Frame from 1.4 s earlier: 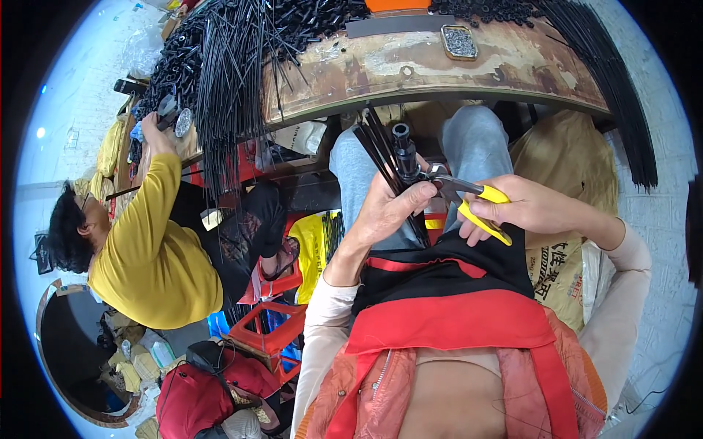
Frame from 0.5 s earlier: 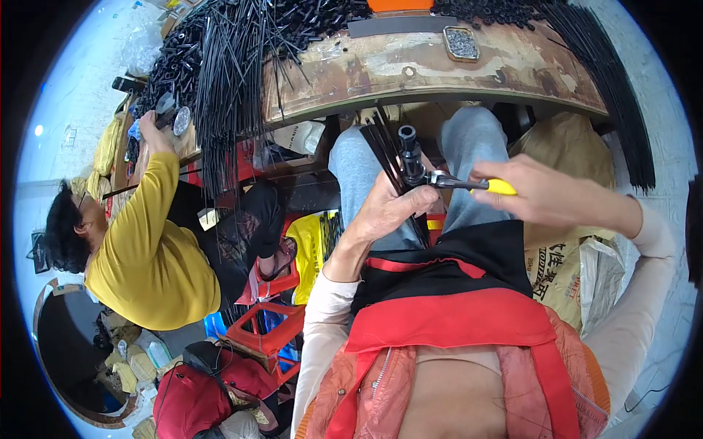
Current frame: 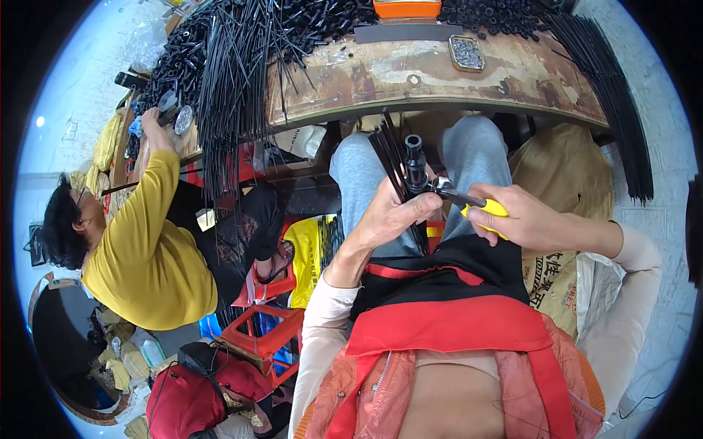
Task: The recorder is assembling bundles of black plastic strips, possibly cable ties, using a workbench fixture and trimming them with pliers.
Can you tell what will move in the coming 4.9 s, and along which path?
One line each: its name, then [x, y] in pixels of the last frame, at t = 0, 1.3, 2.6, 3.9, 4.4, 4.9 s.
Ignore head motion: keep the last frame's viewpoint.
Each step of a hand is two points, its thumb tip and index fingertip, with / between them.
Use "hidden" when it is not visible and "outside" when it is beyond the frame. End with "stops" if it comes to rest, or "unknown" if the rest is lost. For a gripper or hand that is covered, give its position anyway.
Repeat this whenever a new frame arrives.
yellow-handled pliers: [470, 203] [484, 31] [515, 143] [506, 155] [491, 195] [497, 201]
black rib bundle with tubular hub: [409, 184] [406, 168] [421, 176] [426, 180] [425, 178] [423, 185]
left hand: [439, 199]/[432, 190] [422, 164]/[430, 162] [418, 161]/[446, 144] [434, 177]/[450, 147] [411, 163]/[453, 160] [416, 176]/[453, 178]
right hand: [473, 214]/[476, 215] [467, 40]/[473, 50] [476, 161]/[464, 154] [457, 175]/[454, 168] [488, 209]/[487, 212] [495, 213]/[480, 217]

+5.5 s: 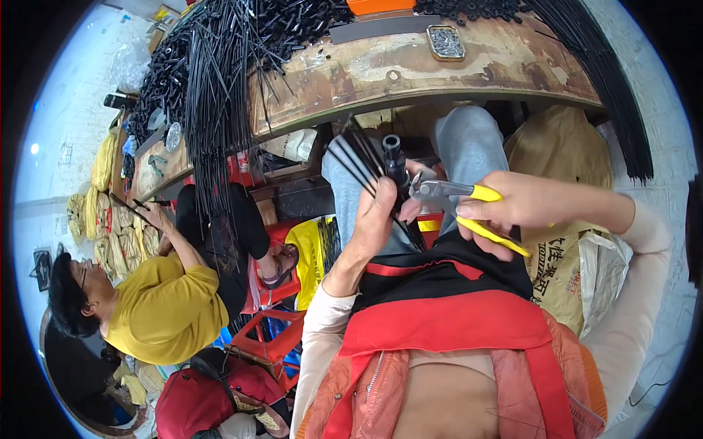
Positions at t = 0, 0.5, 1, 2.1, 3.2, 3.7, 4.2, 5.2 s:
yellow-handled pliers: [467, 205] [467, 152] [534, 63] stops
black rib bundle with tubular hub: [389, 187] [404, 157] [239, 164] [438, 172] [450, 199] [443, 193] [441, 189] [428, 165]
left hand: [387, 182]/[428, 174] [396, 130]/[431, 145] [157, 178]/[193, 132] [429, 156]/[434, 134] [435, 184]/[436, 175] [442, 177]/[441, 169] [424, 157]/[424, 153] [431, 155]/[432, 143]
right hand: [465, 216]/[478, 235] [475, 167]/[475, 152] [472, 151]/[466, 141] [444, 173]/[446, 153] [447, 195]/[454, 175] [463, 188]/[468, 167] [452, 172]/[446, 147] [465, 89]/[450, 91]

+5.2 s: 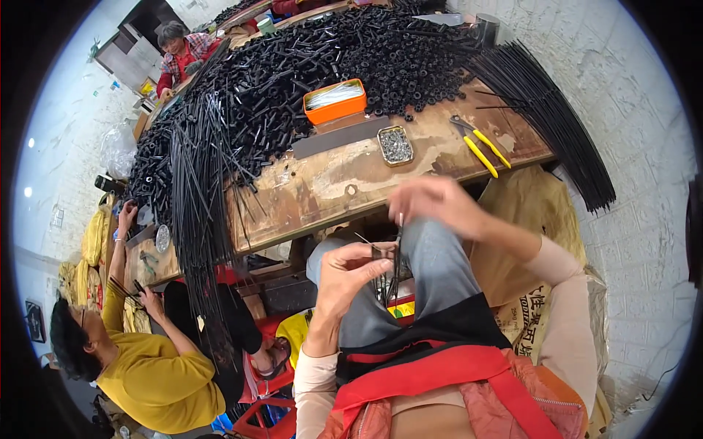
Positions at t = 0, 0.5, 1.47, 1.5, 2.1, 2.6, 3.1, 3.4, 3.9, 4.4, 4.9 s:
black rib bundle with tubular hub: [387, 277] [380, 255] [412, 299] [412, 300] [411, 303] [409, 296] [410, 300] [415, 299] [435, 299] [392, 293] [363, 291]
black plastic ring cap: hidden hidden [426, 240] [427, 241] [427, 246] [426, 238] [425, 249] [436, 249] [455, 255] [359, 248] [310, 236]
left hand: [387, 267]/[388, 256] [379, 241]/[375, 242] [422, 280]/[422, 243] [421, 280]/[420, 243] [423, 279]/[425, 250] [422, 273]/[424, 245] [422, 273]/[421, 253] [434, 273]/[430, 256] [437, 269]/[440, 256] [384, 267]/[359, 253] [331, 257]/[306, 229]
right hand: [409, 204]/[397, 207] [405, 133]/[402, 125] [437, 239]/[429, 231] [439, 240]/[430, 232] [440, 243]/[433, 236] [438, 236]/[433, 228] [438, 252]/[433, 243] [440, 268]/[442, 253] [460, 274]/[468, 251] [391, 245]/[386, 218] [358, 283]/[357, 281]

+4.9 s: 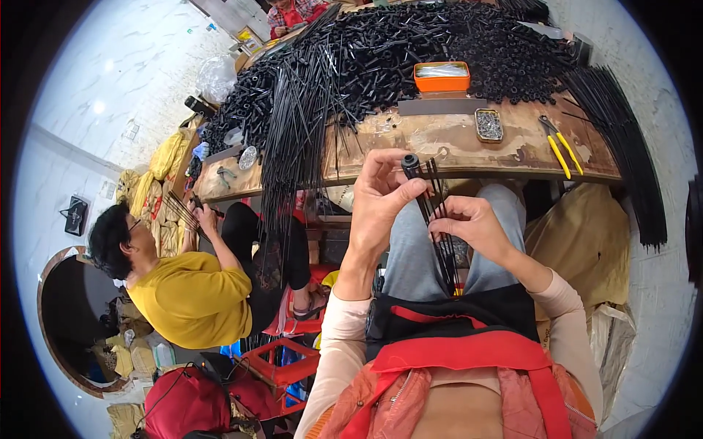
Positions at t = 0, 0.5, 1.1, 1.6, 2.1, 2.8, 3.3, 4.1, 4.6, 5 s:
yellow-handled pliers: [560, 145] [560, 145] [560, 145] [560, 145] [559, 148] [498, 196] [490, 230] [509, 266] stops
black rib bundle with tubular hub: [438, 228] [434, 227] [436, 230] [420, 211] [455, 217] [438, 249] [446, 256] [454, 263] stops
black plastic ring cap: [410, 162] [409, 157] [415, 169] [377, 165] [452, 191] [434, 216] [446, 227] [452, 240] [448, 240] [448, 236]
left hand: [423, 184]/[408, 157] [415, 171]/[409, 147] [429, 179]/[430, 165] [391, 171]/[391, 159] [466, 199]/[462, 203] [453, 223]/[451, 222] [464, 237]/[470, 208] [472, 259]/[481, 230] [466, 257]/[475, 231] [466, 254]/[475, 230]
right hand: [434, 225]/[433, 224] [424, 222]/[429, 224] [437, 229]/[436, 224] [477, 216]/[478, 212] [559, 152]/[553, 153] [487, 215]/[488, 202] [498, 231]/[486, 200] [515, 303]/[505, 285] [512, 298]/[502, 283] [516, 294]/[506, 294]

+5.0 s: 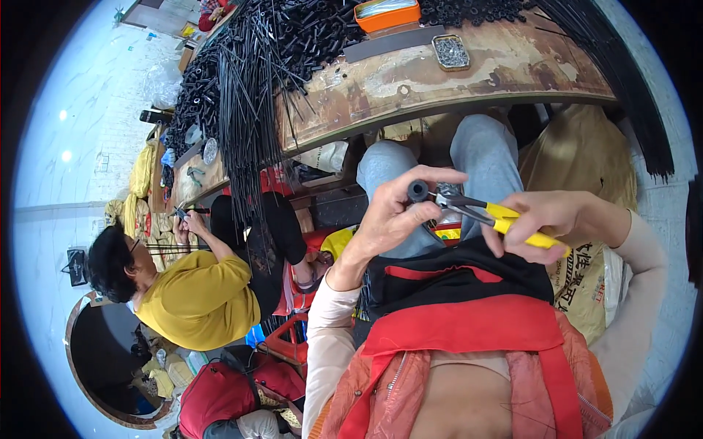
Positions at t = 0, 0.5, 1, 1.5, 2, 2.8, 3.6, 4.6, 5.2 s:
yellow-handled pliers: [494, 217] [468, 188] [473, 186] [441, 59] [446, 34] [443, 99] [468, 160] [462, 193] [455, 202]
black rib bundle with tubular hub: [426, 219] [419, 205] [421, 200] [396, 153] [413, 175] [409, 192] [419, 209] [411, 202] [406, 207]
black plastic ring cap: [417, 190] [405, 173] [417, 177] [381, 131] [411, 155] [401, 154] [423, 173] [413, 164] [395, 174]
left hand: [441, 209]/[450, 176] [429, 184]/[420, 175] [435, 185]/[427, 181] [380, 132]/[408, 123] [415, 155]/[435, 152] [390, 159]/[418, 129] [412, 179]/[442, 147] [400, 163]/[432, 173] [377, 175]/[416, 139]
right hand: [511, 246]/[500, 245] [476, 200]/[476, 203] [471, 202]/[486, 210] [469, 61]/[456, 52] [456, 52]/[460, 47] [438, 142]/[440, 142] [444, 177]/[441, 168] [481, 202]/[463, 181] [460, 207]/[450, 231]

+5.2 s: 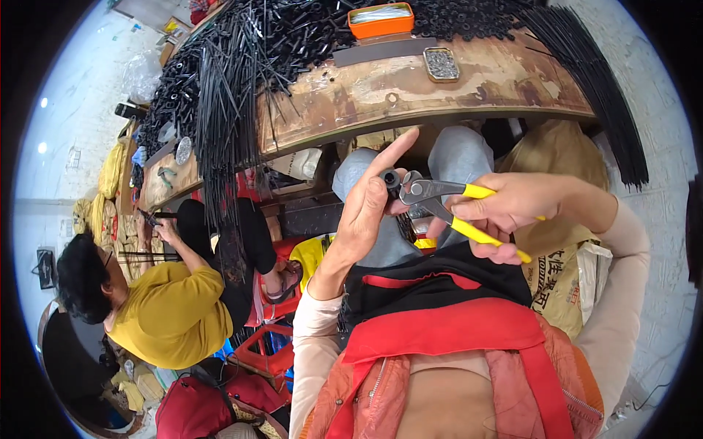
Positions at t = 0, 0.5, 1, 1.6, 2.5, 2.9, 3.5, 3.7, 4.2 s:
yellow-handled pliers: [456, 206] [483, 189] [514, 72] [525, 81] stops
black rib bundle with tubular hub: [400, 212] [414, 206] hidden hidden hidden hidden hidden hidden hidden
black plastic ring cap: [390, 178] [417, 168] hidden hidden hidden hidden hidden hidden hidden
handful of thin black rods: hidden hidden hidden [594, 80] outside [501, 18] [418, 18] [442, 30] [449, 67]
left hand: [376, 178]/[409, 145] [409, 163]/[437, 174] unknown
right hand: [455, 212]/[440, 237] [483, 204]/[464, 176] [504, 88]/[506, 78] [582, 77]/[584, 75] outside outside outside/[517, 9] outside outside

